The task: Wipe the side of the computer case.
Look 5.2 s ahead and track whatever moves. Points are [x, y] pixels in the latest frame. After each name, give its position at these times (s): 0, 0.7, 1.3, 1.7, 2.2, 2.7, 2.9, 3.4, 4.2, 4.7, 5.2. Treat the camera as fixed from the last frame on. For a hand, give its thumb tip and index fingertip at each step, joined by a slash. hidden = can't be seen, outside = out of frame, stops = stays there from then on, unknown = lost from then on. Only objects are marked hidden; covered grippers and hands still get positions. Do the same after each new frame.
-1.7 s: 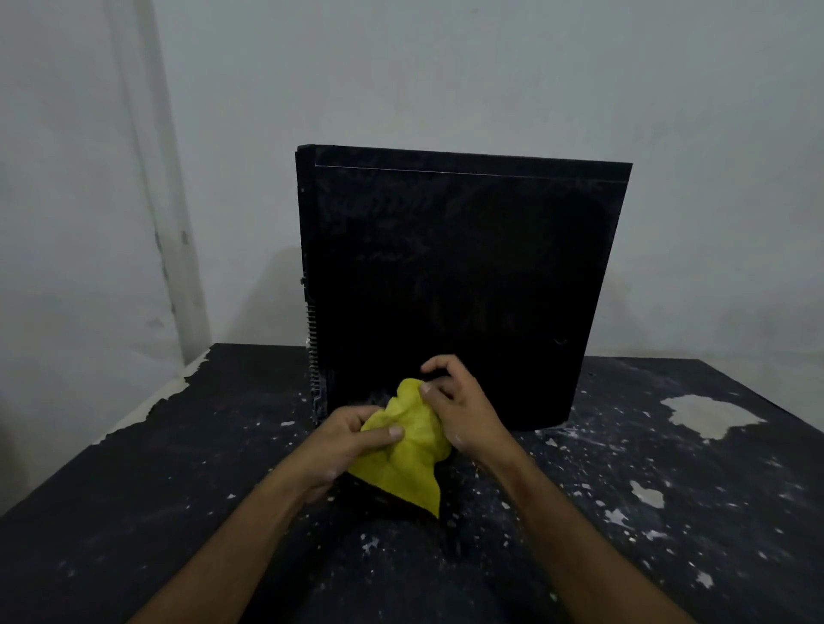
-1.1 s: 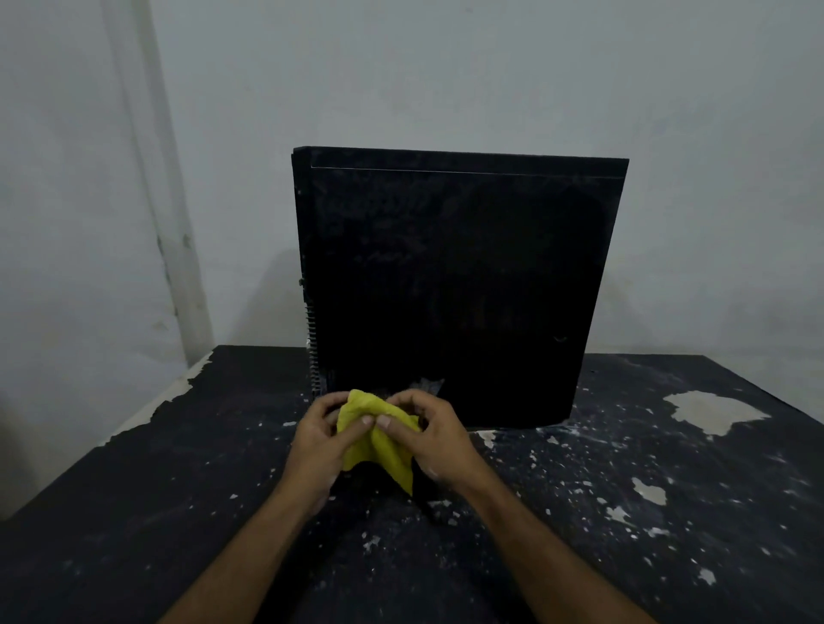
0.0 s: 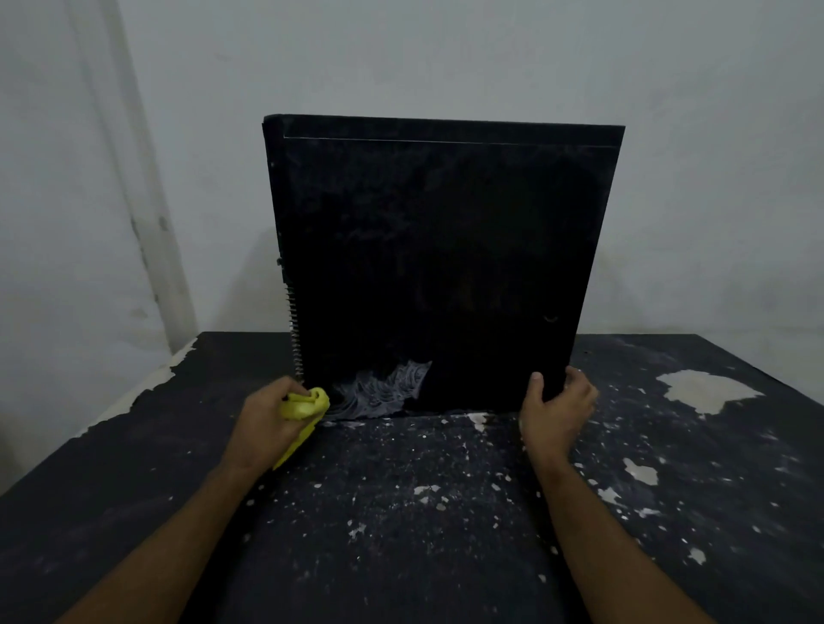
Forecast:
yellow cleaning cloth: [304, 416] [310, 413] [305, 412] [309, 392] [302, 364] [325, 390] [315, 357] [330, 361] [335, 320] [331, 354] [381, 410]
left hand: [318, 408]/[306, 400] [325, 410]/[312, 409] [303, 419]/[306, 408] [313, 396]/[311, 382] [314, 354]/[300, 346] [338, 384]/[328, 380] [329, 347]/[316, 341] [342, 352]/[329, 349] [356, 311]/[335, 300] [343, 353]/[331, 344] [370, 423]/[374, 410]

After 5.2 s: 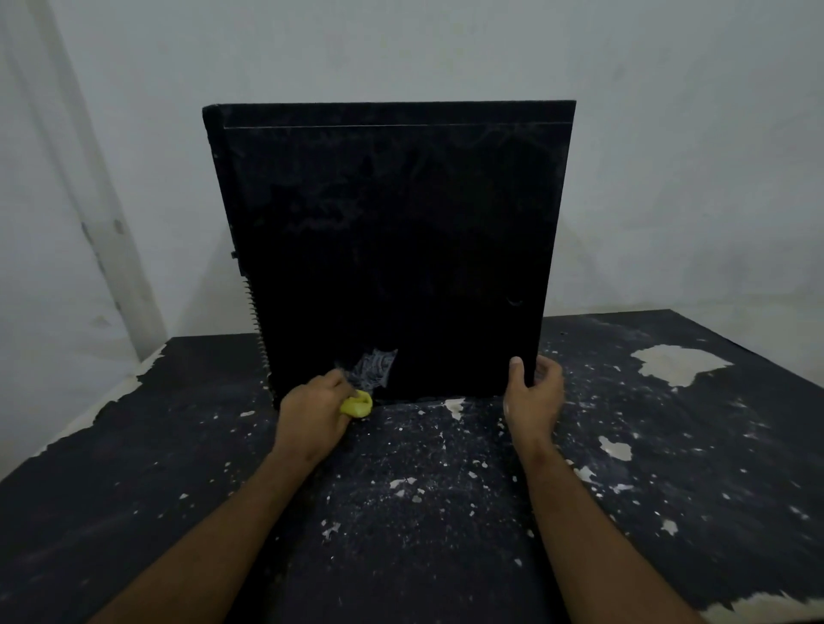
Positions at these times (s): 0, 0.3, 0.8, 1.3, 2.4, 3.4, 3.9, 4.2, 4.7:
yellow cleaning cloth: [357, 405] [341, 405] [395, 398] [301, 388] [323, 365] [359, 340] [391, 388] [398, 385] [395, 353]
left hand: [346, 420]/[349, 406] [335, 421]/[332, 407] [377, 415]/[377, 405] [306, 391]/[292, 385] [332, 359]/[317, 363] [364, 338]/[351, 334] [374, 399]/[376, 384] [387, 396]/[387, 382] [393, 357]/[386, 345]

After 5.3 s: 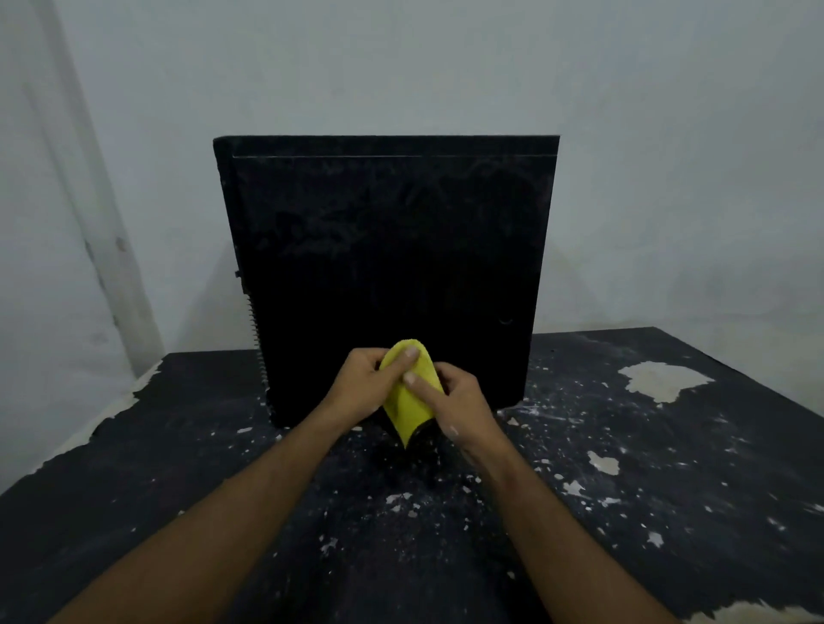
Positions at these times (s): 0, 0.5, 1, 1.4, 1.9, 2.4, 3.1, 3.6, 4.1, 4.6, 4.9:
yellow cleaning cloth: [408, 390] [447, 338] [528, 220] [497, 156] [260, 154] [446, 173] [331, 222] [520, 268] [459, 152] [443, 211] [310, 189]
black computer case: [390, 275] [390, 275] [390, 275] [384, 274] [374, 265] [377, 269] [381, 269] [391, 271] [389, 269] [387, 265] [387, 261]
left hand: [417, 350]/[406, 379] [434, 304]/[422, 299] [281, 145]/[283, 141] [192, 100]/[247, 119] [162, 93]/[207, 87] [224, 134]/[248, 131] [227, 137]/[248, 141] [259, 148]/[266, 139] [249, 155]/[263, 138] [242, 144]/[265, 138] [235, 143]/[265, 135]
right hand: [408, 372]/[407, 376] [461, 295]/[432, 312] [517, 219]/[528, 216] [480, 180]/[515, 147] [246, 203]/[230, 147] [448, 217]/[460, 170] [340, 259]/[315, 226] [498, 283]/[531, 267] [436, 186]/[459, 147] [430, 245]/[447, 200] [295, 236]/[295, 186]

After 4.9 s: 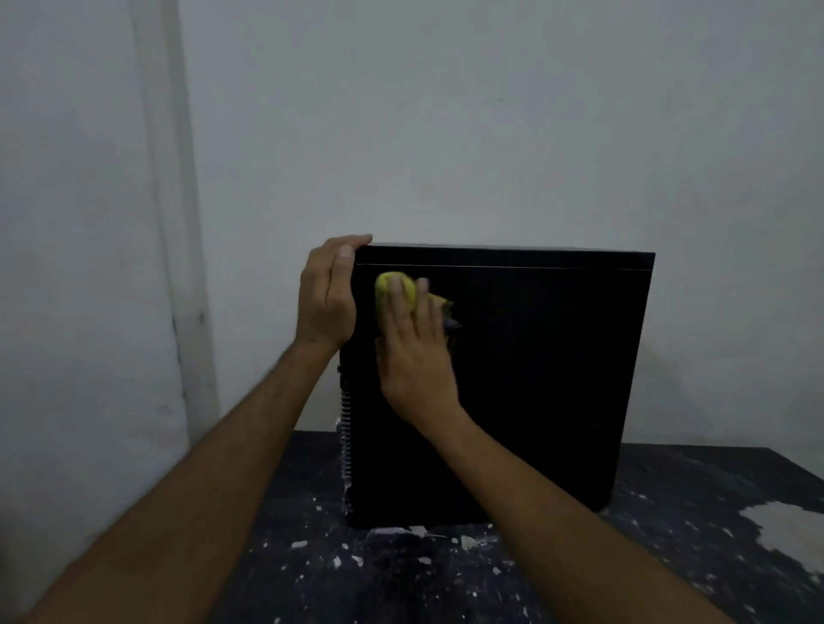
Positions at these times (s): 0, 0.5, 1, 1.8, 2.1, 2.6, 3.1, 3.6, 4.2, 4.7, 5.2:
yellow cleaning cloth: [404, 293] [534, 315] [546, 390] [594, 417] [562, 475] [373, 475] [532, 504] [619, 502] [490, 514] [576, 508] [618, 402]
left hand: [340, 251]/[367, 241] [373, 268]/[363, 242] [378, 271]/[365, 242] [361, 390]/[343, 365] [343, 458]/[341, 441] [332, 469]/[338, 444] [344, 472]/[340, 446] [353, 472]/[344, 444] stops
right hand: [383, 340]/[390, 290] [531, 353]/[541, 308] [519, 421]/[544, 386] [583, 435]/[593, 409] [549, 484]/[565, 468] [379, 503]/[370, 476] [550, 533]/[537, 513] [652, 544]/[629, 517] [509, 532]/[485, 506] [606, 551]/[582, 516] [635, 427]/[633, 403]

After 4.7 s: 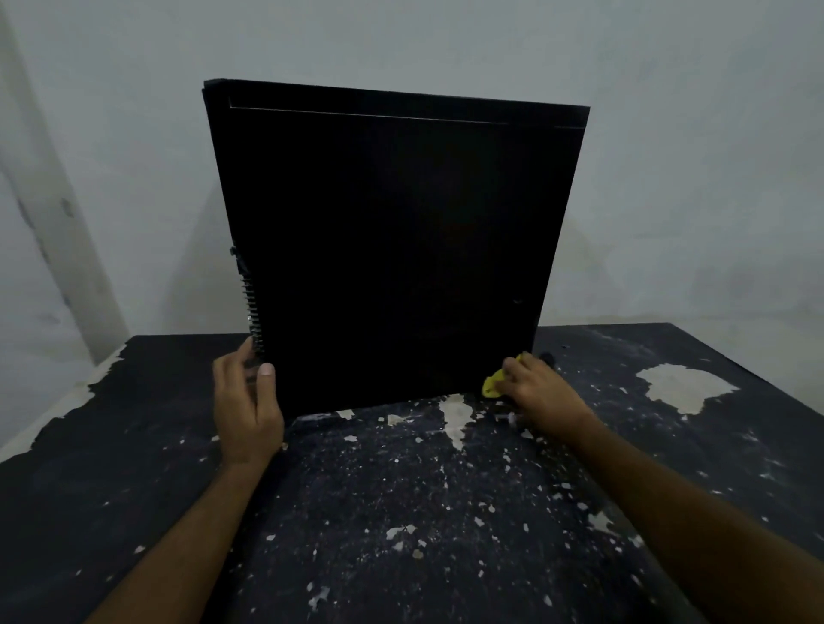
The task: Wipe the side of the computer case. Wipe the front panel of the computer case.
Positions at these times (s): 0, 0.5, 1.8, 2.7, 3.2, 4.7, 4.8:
yellow cleaning cloth: [497, 382] [541, 279] [409, 309] [381, 334] [561, 409] [514, 426] [526, 390]
black computer case: [393, 250] [395, 254] [429, 288] [412, 287] [449, 361] [424, 341] [423, 342]
left hand: [263, 363]/[256, 337] [266, 363]/[255, 336] [307, 407]/[316, 385] [248, 296]/[284, 312] [298, 358]/[327, 388] [325, 403]/[318, 387] [314, 393]/[314, 391]
right hand: [520, 415]/[501, 388] [555, 302]/[554, 280] [421, 301]/[416, 271] [343, 335]/[393, 285] [539, 400]/[554, 348] [530, 302]/[501, 338] [547, 300]/[519, 329]

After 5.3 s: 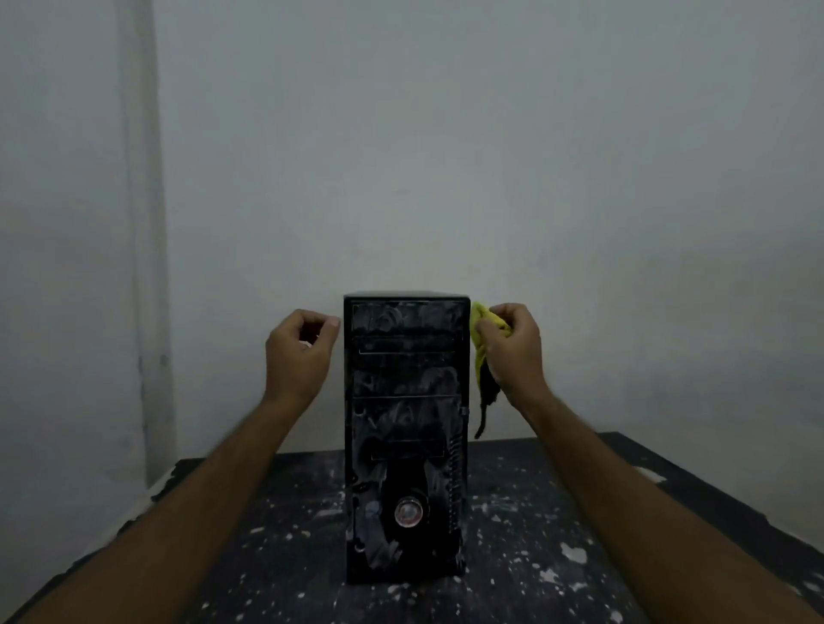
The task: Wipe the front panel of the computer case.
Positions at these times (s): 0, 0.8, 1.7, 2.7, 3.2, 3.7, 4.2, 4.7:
yellow cleaning cloth: [485, 336] [452, 317] [440, 307] [436, 292] [374, 282] [387, 307] [365, 310] [358, 331]
left hand: [332, 319]/[332, 328] [327, 296]/[356, 291] [330, 299]/[355, 290] [339, 294]/[348, 281] [371, 269]/[370, 249] [391, 311]/[402, 291] [374, 310]/[379, 297] [373, 326]/[373, 316]
right hand: [479, 318]/[488, 319] [449, 323]/[456, 320] [439, 320]/[437, 313] [427, 299]/[427, 297] [417, 269]/[404, 223] [458, 296]/[448, 292] stops

